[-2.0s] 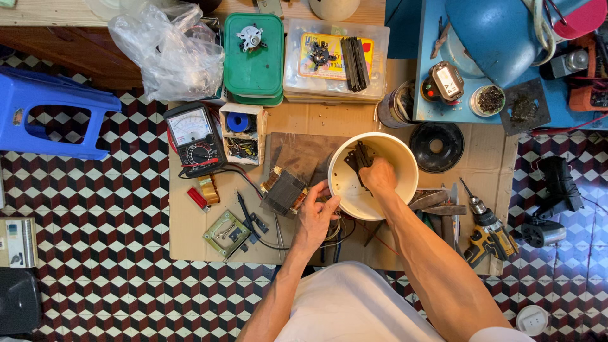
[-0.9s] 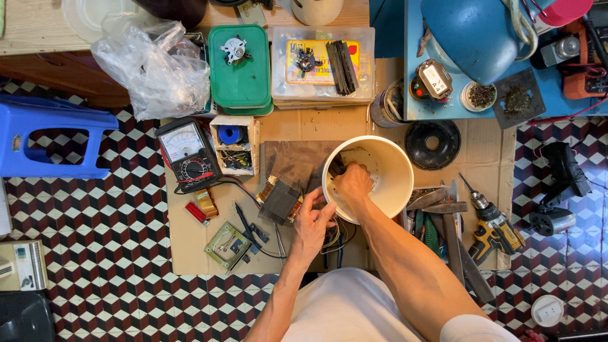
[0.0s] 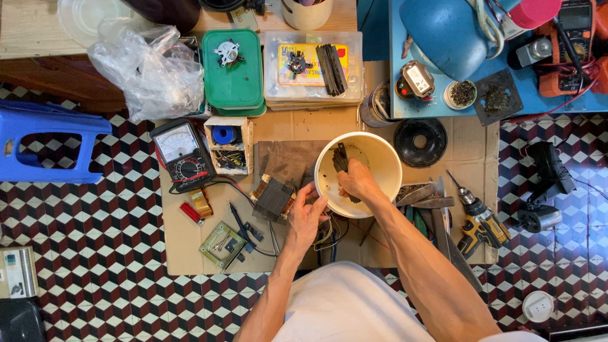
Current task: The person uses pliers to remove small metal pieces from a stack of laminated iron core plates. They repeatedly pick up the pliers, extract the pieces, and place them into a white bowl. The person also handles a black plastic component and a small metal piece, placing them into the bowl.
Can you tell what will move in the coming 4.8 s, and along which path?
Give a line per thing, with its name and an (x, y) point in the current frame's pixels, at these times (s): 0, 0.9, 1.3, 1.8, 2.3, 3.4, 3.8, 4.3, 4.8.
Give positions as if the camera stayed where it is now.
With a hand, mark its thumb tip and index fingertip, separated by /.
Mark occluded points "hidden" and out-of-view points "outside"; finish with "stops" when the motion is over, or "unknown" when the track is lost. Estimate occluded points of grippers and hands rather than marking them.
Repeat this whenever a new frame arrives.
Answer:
stack of dark iron core plates: (344, 169) (361, 188) (360, 184) (349, 191) (350, 198) (352, 202) (349, 205) (339, 199) (319, 197)
left hand: (325, 197)/(317, 182) (339, 159)/(357, 159) (334, 155)/(351, 157) (333, 165)/(353, 159) (329, 163)/(344, 152) (341, 168)/(356, 158) (338, 173)/(353, 162) (325, 167)/(338, 160) (304, 176)/(319, 164)
right hand: (341, 174)/(345, 175) (357, 200)/(365, 191) (353, 197)/(357, 184) (344, 205)/(346, 187) (361, 203)/(363, 201) (363, 199)/(364, 196) (357, 185)/(363, 186) (370, 182)/(374, 182) (330, 214)/(329, 203)

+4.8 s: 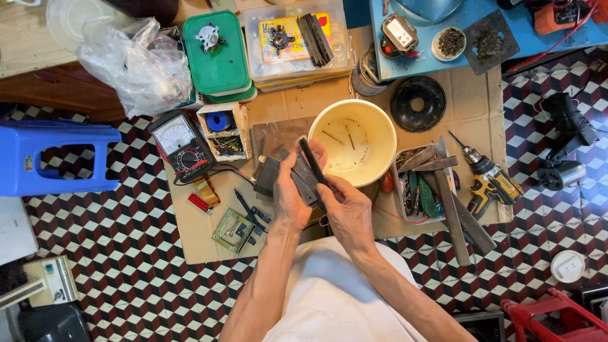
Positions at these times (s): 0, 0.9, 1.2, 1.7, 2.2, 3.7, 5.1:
stack of dark iron core plates: (309, 174) (282, 164) (268, 162) (276, 173) (282, 183) (325, 160) (323, 133)
left hand: (291, 154)/(306, 142) (255, 148)/(257, 132) (241, 145)/(239, 132) (242, 154)/(250, 150) (258, 164)/(271, 168) (305, 142)/(308, 133) (317, 122)/(308, 108)
right hand: (322, 190)/(321, 179) (300, 179)/(296, 164) (292, 186)/(287, 162) (293, 193)/(292, 165) (292, 197)/(298, 179) (328, 175)/(332, 152) (341, 152)/(344, 127)

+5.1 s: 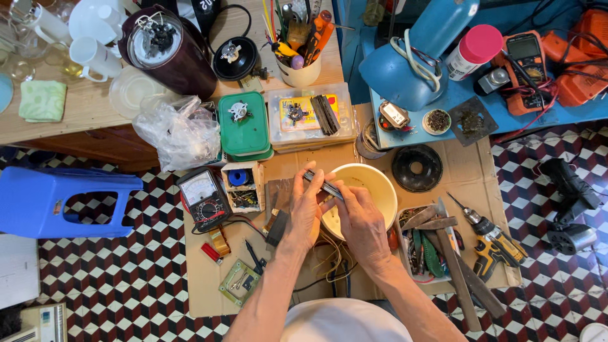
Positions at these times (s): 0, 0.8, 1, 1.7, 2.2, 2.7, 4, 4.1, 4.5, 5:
stack of dark iron core plates: (324, 185) (305, 135) (305, 128) (305, 120) (305, 117) (302, 124) stops
thin flat metal strip: hidden hidden hidden hidden (330, 117) (333, 119) (333, 122) (330, 129) (330, 166) (247, 215)
left hand: (320, 176)/(314, 165) (309, 139)/(303, 137) (310, 133)/(302, 132) (315, 132)/(293, 122) (320, 122)/(293, 119) (313, 130)/(291, 122) (316, 128)/(319, 129) (328, 137)/(335, 138) (330, 169)/(328, 161) (246, 217)/(246, 212)
right hand: (338, 201)/(340, 181) (332, 129)/(331, 127) (331, 132)/(331, 133) (323, 131)/(327, 134) (337, 126)/(337, 133) (343, 129)/(338, 129) (346, 138)/(347, 131) (346, 146)/(348, 137) (346, 182)/(346, 175) (358, 266)/(356, 261)

